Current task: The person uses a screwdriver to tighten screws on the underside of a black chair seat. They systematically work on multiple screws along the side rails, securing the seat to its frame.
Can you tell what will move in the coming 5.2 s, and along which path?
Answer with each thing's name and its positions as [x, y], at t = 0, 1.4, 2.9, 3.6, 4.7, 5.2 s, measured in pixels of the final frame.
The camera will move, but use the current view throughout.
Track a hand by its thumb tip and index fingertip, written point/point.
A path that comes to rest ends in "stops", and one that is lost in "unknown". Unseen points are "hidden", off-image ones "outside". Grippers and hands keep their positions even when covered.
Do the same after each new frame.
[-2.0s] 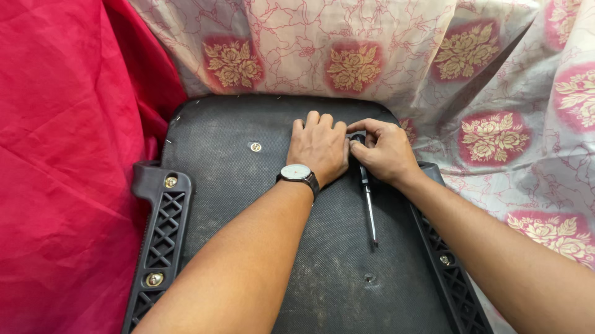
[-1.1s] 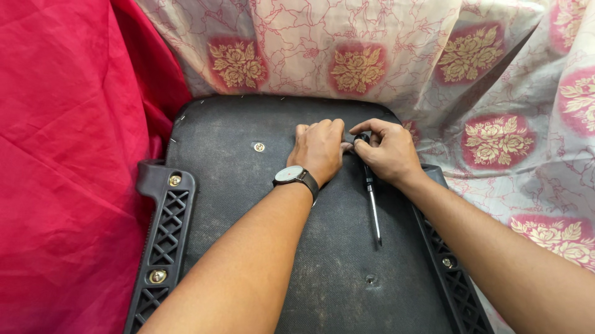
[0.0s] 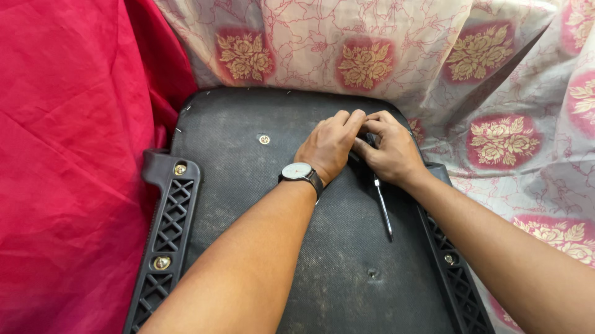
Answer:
black-handled screwdriver: [377, 183] [363, 147] [378, 211] [343, 107] [284, 89] [277, 85]
left hand: [351, 134]/[358, 121] [364, 172]/[369, 134] [339, 208]/[331, 170] [287, 169]/[283, 136] [288, 167]/[288, 133] [290, 159]/[291, 126]
right hand: [351, 142]/[356, 125] [458, 153]/[463, 151] [385, 193]/[404, 171] [344, 96]/[391, 56] [281, 46]/[321, 15] [272, 31]/[305, 11]

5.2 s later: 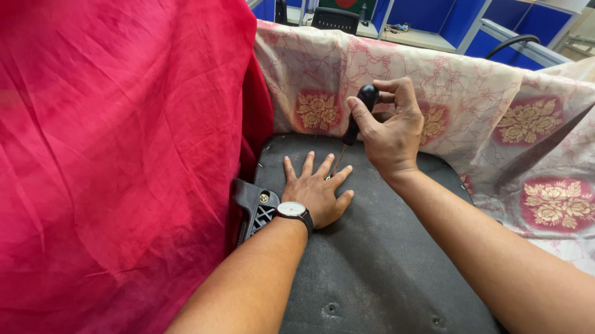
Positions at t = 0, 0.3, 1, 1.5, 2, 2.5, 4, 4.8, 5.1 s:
right hand: [352, 98]/[376, 85] [350, 100]/[374, 86] [356, 104]/[369, 84] [363, 104]/[367, 81] [361, 102]/[366, 84] [349, 100]/[357, 83] [358, 96]/[360, 81] [362, 92]/[362, 80] [361, 90]/[356, 81]

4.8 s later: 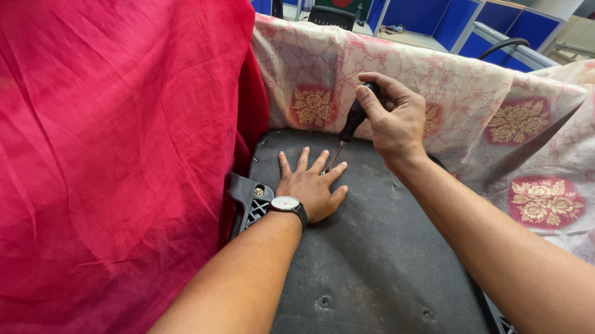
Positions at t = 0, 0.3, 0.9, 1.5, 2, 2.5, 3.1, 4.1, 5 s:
right hand: [358, 89]/[359, 77] [358, 87]/[353, 78] [365, 83]/[355, 73] [348, 89]/[350, 77] [348, 88]/[348, 73] [358, 85]/[354, 69] [362, 89]/[359, 72] [368, 97]/[363, 73] [355, 96]/[362, 80]

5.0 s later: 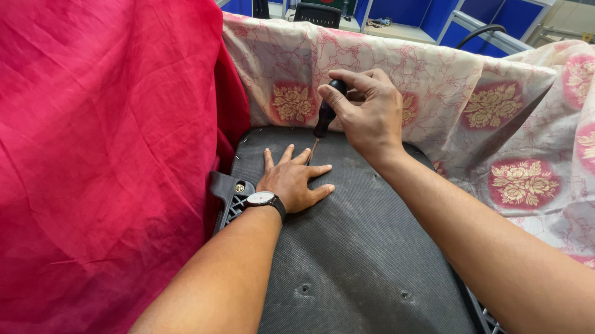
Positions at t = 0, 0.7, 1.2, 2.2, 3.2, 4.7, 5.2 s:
black-handled screwdriver: [322, 126] [325, 125] [327, 125] [317, 126] [328, 124] [322, 127] [334, 131]
right hand: [325, 91]/[331, 74] [335, 83]/[332, 72] [338, 85]/[338, 74] [321, 88]/[320, 74] [338, 86]/[333, 73] [332, 86]/[331, 78] [345, 95]/[348, 86]

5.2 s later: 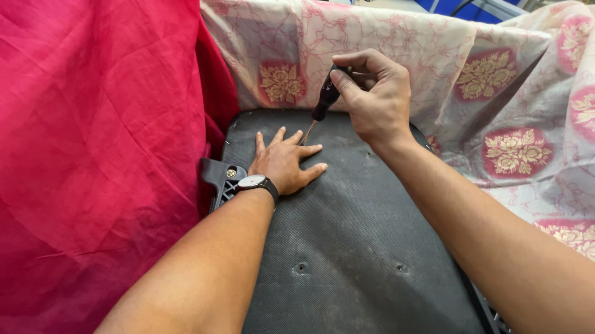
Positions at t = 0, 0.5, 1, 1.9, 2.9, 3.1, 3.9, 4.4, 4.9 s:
black-handled screwdriver: [321, 109] [328, 119] [320, 112] [355, 133] [325, 137] stops
left hand: [325, 170]/[319, 149] [327, 169]/[320, 147] [327, 170]/[321, 148] [301, 150]/[299, 137] [308, 144]/[298, 149] [305, 151]/[296, 147] [311, 153]/[296, 147] [303, 154]/[300, 149] [306, 150]/[296, 143]
right hand: [331, 71]/[334, 61] [335, 83]/[343, 78] [328, 80]/[334, 63] [392, 113]/[402, 112] [330, 156]/[349, 152] stops

